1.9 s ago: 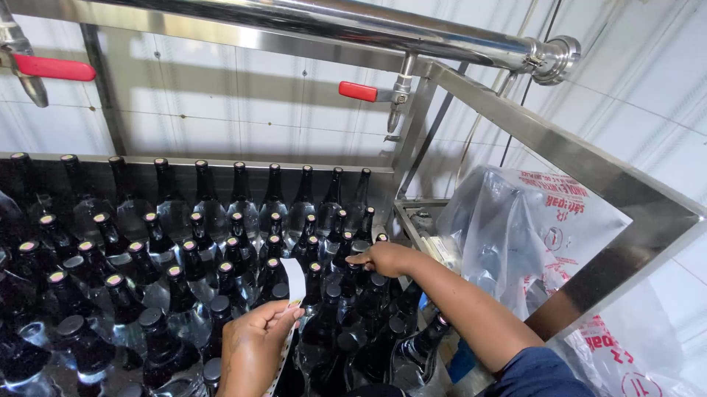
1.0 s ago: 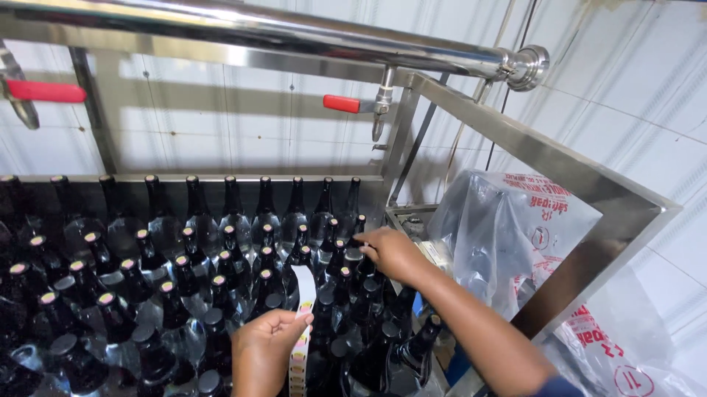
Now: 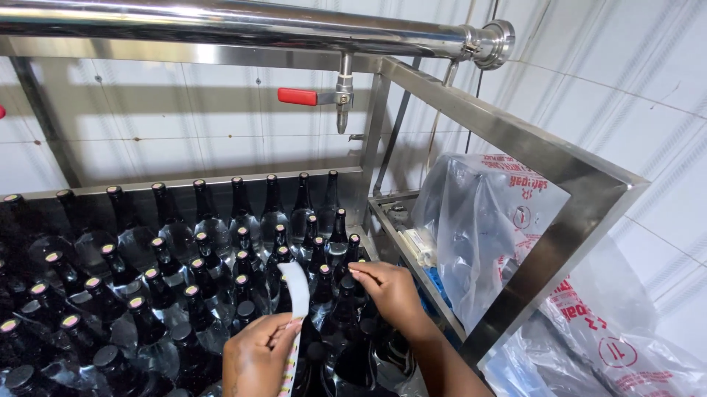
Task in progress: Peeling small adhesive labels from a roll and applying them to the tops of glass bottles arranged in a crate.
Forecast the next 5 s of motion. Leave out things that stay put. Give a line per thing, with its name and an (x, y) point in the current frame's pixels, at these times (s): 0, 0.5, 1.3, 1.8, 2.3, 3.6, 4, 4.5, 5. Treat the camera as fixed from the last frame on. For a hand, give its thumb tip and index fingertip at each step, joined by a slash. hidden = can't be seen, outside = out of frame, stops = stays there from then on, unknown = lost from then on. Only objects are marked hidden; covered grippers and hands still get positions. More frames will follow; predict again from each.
white strip of round labels: (297, 314) (299, 316) (294, 329) (290, 355) (280, 352) (283, 348) (287, 381) (292, 348) (285, 364)
left hand: (297, 327)/(300, 314) (299, 325)/(301, 320) (299, 333)/(295, 329) (297, 338)/(302, 327) (282, 341)/(291, 328) (286, 343)/(282, 336) (298, 366)/(307, 357) (293, 349)/(294, 338) (287, 369)/(281, 357)
right hand: (354, 275)/(349, 264) (380, 305)/(340, 281) (310, 324)/(305, 311) (302, 322)/(293, 324) (289, 326)/(282, 322) (288, 350)/(289, 313) (301, 354)/(297, 350) (365, 336)/(363, 318) (366, 341)/(362, 318)

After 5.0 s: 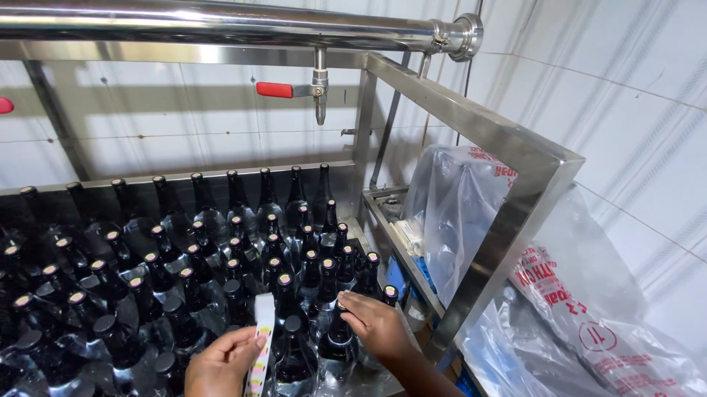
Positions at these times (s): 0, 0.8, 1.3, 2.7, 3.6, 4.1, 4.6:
white strip of round labels: (263, 336) (300, 375) (257, 360) outside outside (196, 394) outside
left hand: (264, 340)/(260, 330) (312, 367)/(306, 356) (266, 377)/(260, 364) (269, 385)/(266, 385) (205, 389)/outside (205, 376)/(206, 379) (209, 383)/(210, 367)
right hand: (342, 319)/(338, 298) (313, 364)/(304, 358) (294, 318)/(286, 312) outside/(253, 387) (243, 338)/(234, 314) (249, 333)/(257, 298) (186, 378)/(179, 376)

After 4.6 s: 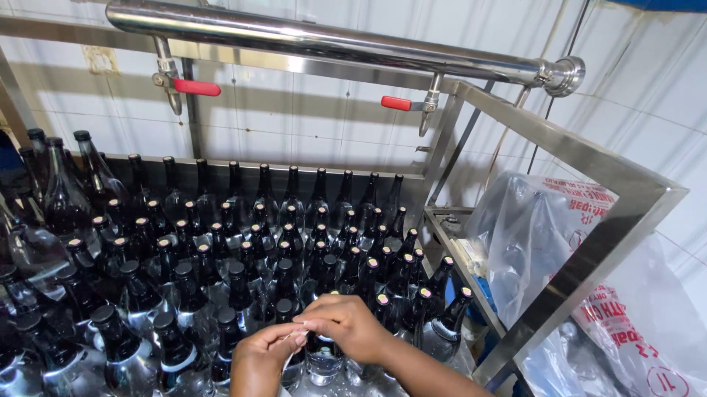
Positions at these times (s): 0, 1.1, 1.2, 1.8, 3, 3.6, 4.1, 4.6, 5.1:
white strip of round labels: (294, 346) (260, 332) (251, 326) (261, 313) (240, 356) (232, 358) (227, 359) (219, 352) (209, 338)
left hand: (304, 338)/(304, 326) (265, 320)/(270, 316) (256, 308)/(259, 304) (270, 312)/(270, 306) (246, 330)/(245, 337) (241, 331)/(237, 344) (232, 325)/(230, 335) (220, 336)/(231, 325) (205, 336)/(212, 319)
right hand: (307, 322)/(295, 321) (362, 287)/(326, 258) (365, 287)/(323, 256) (261, 313)/(255, 300) (288, 271)/(281, 257) (325, 288)/(282, 262) (220, 353)/(216, 319) (228, 314)/(220, 318) (243, 266)/(242, 262)

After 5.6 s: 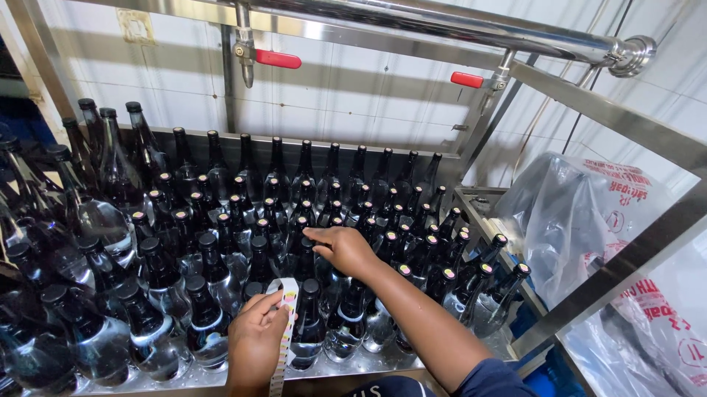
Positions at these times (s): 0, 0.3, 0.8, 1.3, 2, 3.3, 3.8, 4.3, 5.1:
white strip of round labels: (286, 320) (287, 321) (289, 311) (299, 315) (286, 326) (331, 327) (322, 331) (324, 336) (272, 361)
left hand: (286, 307)/(286, 293) (286, 306)/(287, 294) (286, 305)/(287, 299) (297, 310)/(303, 300) (283, 308)/(285, 300) (324, 319)/(329, 305) (322, 327)/(319, 318) (322, 328)/(316, 320) (260, 348)/(269, 334)
right hand: (314, 250)/(303, 230) (316, 256)/(300, 238) (321, 248)/(315, 230) (308, 296)/(299, 298) (315, 300)/(308, 276) (348, 294)/(337, 297) (361, 291)/(350, 273) (365, 289)/(351, 265) (277, 353)/(266, 339)

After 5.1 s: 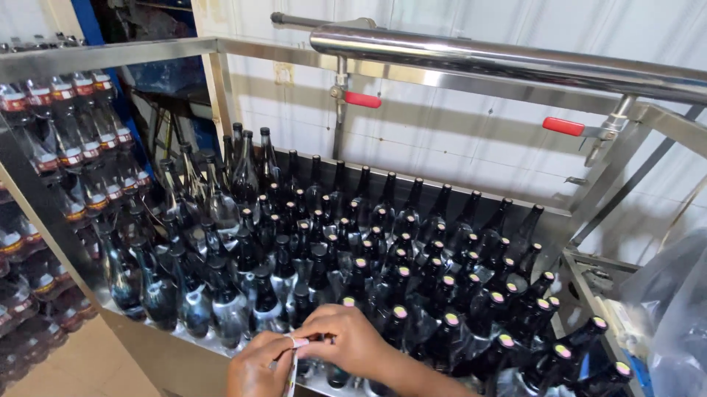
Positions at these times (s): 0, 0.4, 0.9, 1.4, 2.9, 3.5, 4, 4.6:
white strip of round labels: (294, 362) (271, 330) (260, 329) (252, 318) (268, 309) (248, 315) (238, 314) (234, 314)
left hand: (292, 348)/(302, 338) (268, 335)/(275, 324) (262, 329)/(267, 322) (256, 304)/(263, 309) (265, 298)/(269, 290) (258, 307)/(260, 293) (240, 304)/(245, 292) (234, 308)/(240, 292)
right hand: (295, 353)/(291, 337) (308, 291)/(302, 287) (311, 308)/(311, 289) (299, 293)/(311, 270) (343, 281)/(321, 253) (238, 284)/(238, 285) (282, 240)/(279, 237) (309, 265)/(289, 234)

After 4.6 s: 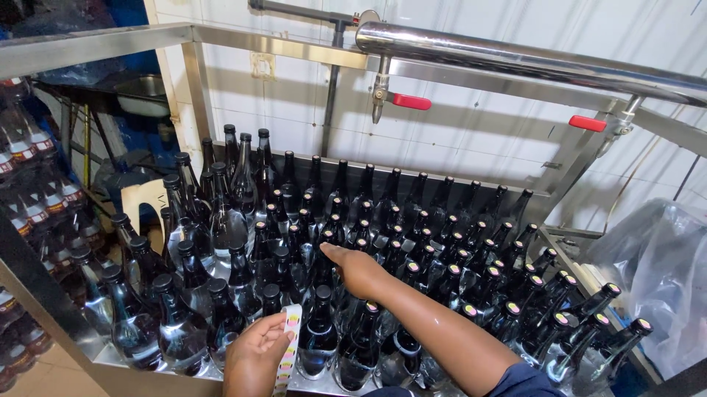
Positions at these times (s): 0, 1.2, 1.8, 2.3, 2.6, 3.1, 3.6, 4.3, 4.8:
white strip of round labels: (288, 342) (263, 344) (256, 343) (257, 356) (253, 356) (258, 347) (265, 361) (253, 362) (251, 360)
small round sticker: hidden hidden (266, 330) (279, 243) (281, 245) (278, 251) stops
small round sticker: hidden hidden hidden hidden hidden hidden (254, 325) (273, 285) (269, 283)
left hand: (289, 336)/(286, 316) (268, 334)/(266, 324) (266, 338)/(267, 330) (261, 333)/(264, 326) (257, 332)/(258, 325) (262, 332)/(256, 319) (262, 330)/(258, 329) (254, 332)/(243, 323) (244, 329)/(233, 325)
right hand: (351, 274)/(322, 244) (268, 328)/(258, 313) (268, 325)/(264, 326) (296, 255)/(277, 241) (318, 265)/(277, 247) (254, 339)/(242, 310) (255, 329)/(245, 322) (275, 276)/(268, 284) (277, 306)/(265, 286)

